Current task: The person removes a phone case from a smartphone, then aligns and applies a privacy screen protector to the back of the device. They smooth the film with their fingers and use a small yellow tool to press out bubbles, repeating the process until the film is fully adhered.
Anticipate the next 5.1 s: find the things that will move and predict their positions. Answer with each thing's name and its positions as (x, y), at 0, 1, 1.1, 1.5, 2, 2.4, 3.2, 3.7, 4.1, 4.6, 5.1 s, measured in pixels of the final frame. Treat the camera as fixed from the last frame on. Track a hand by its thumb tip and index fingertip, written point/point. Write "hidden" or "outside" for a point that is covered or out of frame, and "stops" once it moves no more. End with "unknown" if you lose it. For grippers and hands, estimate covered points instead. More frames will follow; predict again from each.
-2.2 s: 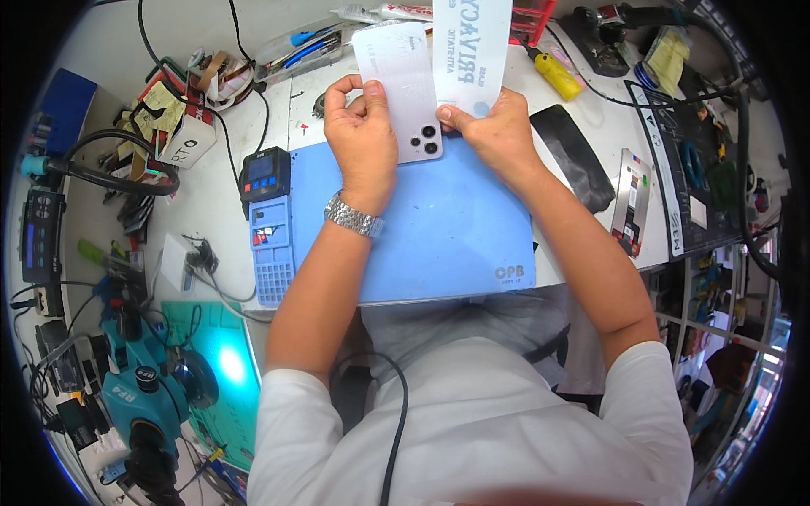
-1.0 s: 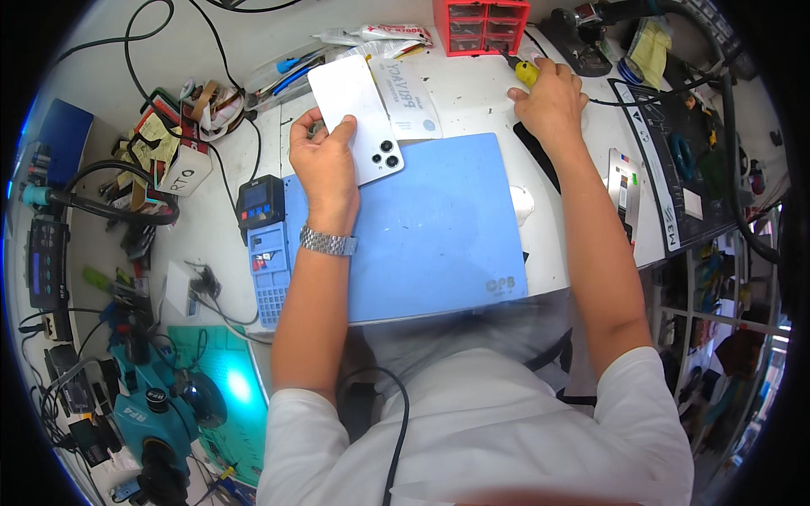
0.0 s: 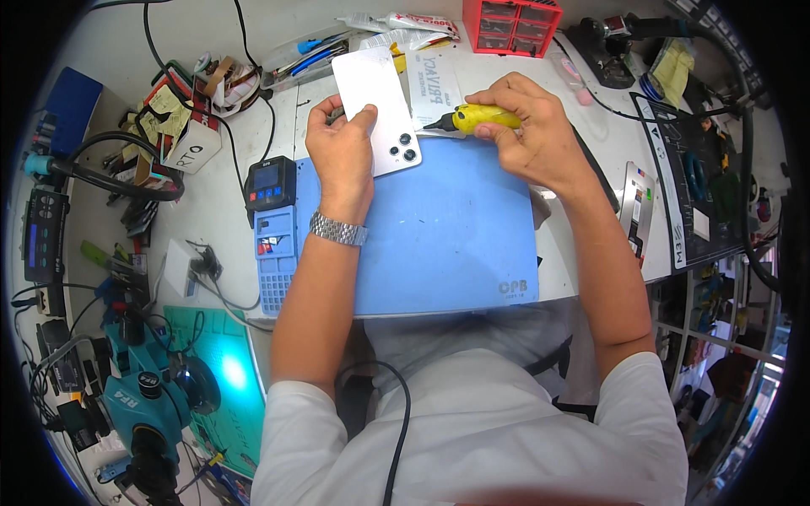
lavender smartphone: (378, 109) (379, 98) (386, 100) (376, 104) (373, 105) (378, 103) (354, 98) (355, 97) (357, 98) (359, 96) (352, 97)
white plastic sheet printed PRIVACY: (435, 89) (478, 75) (473, 82) (464, 83) (457, 89) (461, 90) (447, 97) (441, 81) (431, 75) (470, 81) (476, 88)
yellow squeeze bottle with black nozzle: (482, 119) (527, 93) stops
left hand: (373, 107)/(345, 98) (417, 94)/(349, 91) (428, 97)/(354, 91) (419, 90)/(345, 92) (408, 89)/(339, 92) (414, 87)/(344, 90) (385, 81)/(324, 84) (386, 84)/(328, 86) (386, 84)/(333, 87) (386, 78)/(333, 86) (374, 79)/(326, 88)
right hand: (488, 129)/(475, 105) (431, 149)/(436, 124) (435, 149)/(436, 126) (429, 150)/(428, 123) (429, 152)/(432, 129) (433, 158)/(437, 139) (428, 146)/(425, 132) (430, 142)/(430, 122) (431, 137)/(432, 122) (432, 138)/(432, 116) (442, 147)/(443, 122)

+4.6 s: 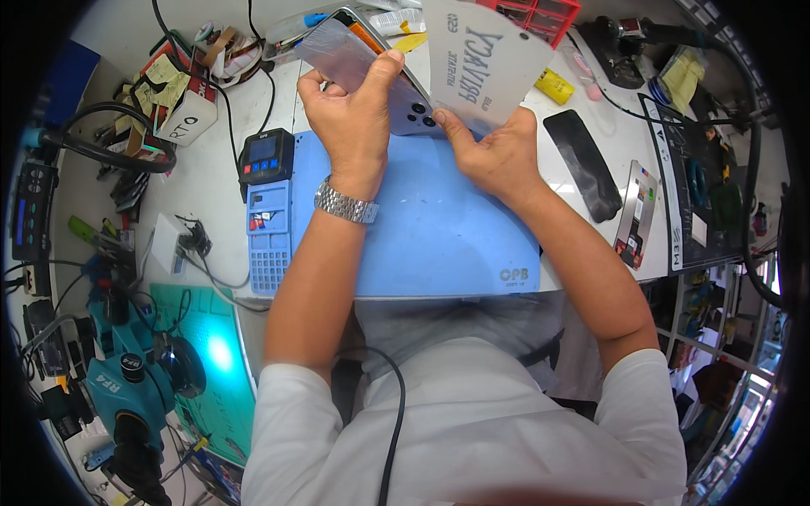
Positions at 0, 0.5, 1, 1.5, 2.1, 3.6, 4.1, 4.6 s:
lavender smartphone: (367, 70) (359, 70) (364, 74) (367, 73) (371, 70) (377, 97) (415, 100) (417, 102)
white plastic sheet printed PRIVACY: (483, 63) (489, 71) (524, 74) (507, 67) (503, 59) (505, 64) (528, 37) (521, 32)
left hand: (397, 52)/(340, 58) (385, 53)/(332, 61) (399, 56)/(335, 59) (402, 55)/(338, 58) (399, 52)/(318, 49) (364, 63)/(309, 73) (429, 137)/(389, 71) (422, 135)/(421, 71)
right hand: (440, 117)/(441, 96) (449, 128)/(452, 102) (438, 107)/(445, 88) (446, 115)/(448, 92) (446, 116)/(449, 94) (451, 120)/(454, 112) (490, 90)/(488, 86) (485, 92)/(486, 82)

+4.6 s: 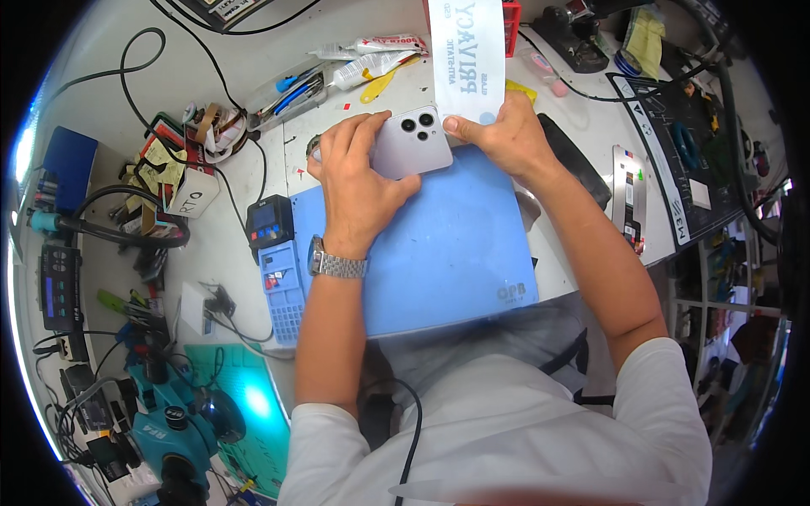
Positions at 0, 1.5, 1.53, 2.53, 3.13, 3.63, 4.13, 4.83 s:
lavender smartphone: (390, 147) (390, 152) (390, 152) (408, 156) (393, 148) (382, 135) (390, 134) (396, 134)
white plastic sheet printed PRIVACY: (468, 53) (461, 85) (460, 84) (450, 66) (466, 64) (483, 70) (488, 76) (483, 77)
left hand: (403, 177)/(386, 118) (404, 179)/(378, 127) (403, 179)/(377, 126) (414, 183)/(412, 124) (409, 166)/(377, 112) (431, 146)/(356, 101) (415, 153)/(365, 93) (410, 159)/(368, 95)
right hand: (448, 123)/(450, 111) (441, 143)/(444, 127) (441, 143)/(443, 127) (454, 114)/(455, 97) (435, 121)/(440, 108) (436, 115)/(435, 105) (439, 115)/(443, 111) (437, 122)/(442, 113)

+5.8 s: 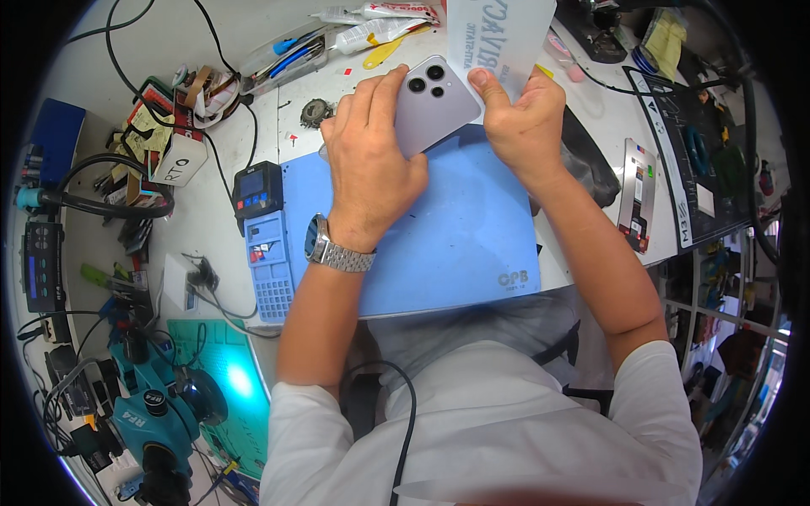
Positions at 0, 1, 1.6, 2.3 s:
lavender smartphone: (418, 115) (366, 111) (350, 96) (344, 94)
white plastic sheet printed PRIVACY: (497, 40) (446, 56) (425, 82) (425, 82)
left hand: (406, 144)/(403, 73) (363, 95)/(342, 78) (332, 90)/(313, 73) (326, 90)/(311, 75)
right hand: (476, 73)/(474, 60) (447, 88)/(459, 76) (433, 118)/(425, 98) (423, 121)/(418, 115)

